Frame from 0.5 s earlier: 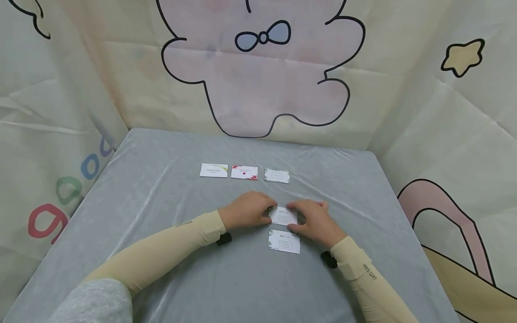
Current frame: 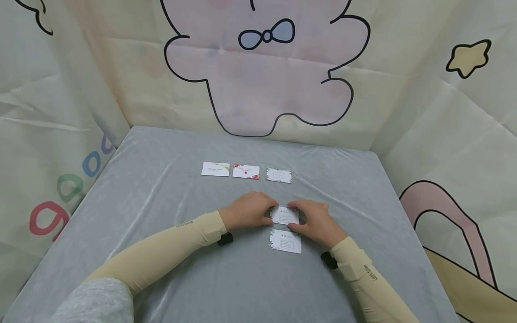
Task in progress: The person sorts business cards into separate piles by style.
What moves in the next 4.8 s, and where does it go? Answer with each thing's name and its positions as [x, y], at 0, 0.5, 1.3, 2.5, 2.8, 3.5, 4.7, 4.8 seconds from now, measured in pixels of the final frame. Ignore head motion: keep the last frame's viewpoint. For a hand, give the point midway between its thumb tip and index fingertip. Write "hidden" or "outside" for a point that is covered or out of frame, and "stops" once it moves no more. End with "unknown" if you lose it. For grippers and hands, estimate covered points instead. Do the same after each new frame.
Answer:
white business card with leaf pattern: [284, 215] [283, 197] [279, 174] stops
white business card with leaf pattern: [285, 240] [285, 240] [285, 240] [285, 240] [285, 240] [286, 234] [279, 203] [278, 192]
left hand: [278, 217] [277, 195] [276, 172] [274, 193] [273, 230] [280, 236] [272, 201] [272, 191]
right hand: [291, 217] [294, 199] [291, 174] [292, 193] [292, 228] [291, 234] [288, 204] [288, 192]

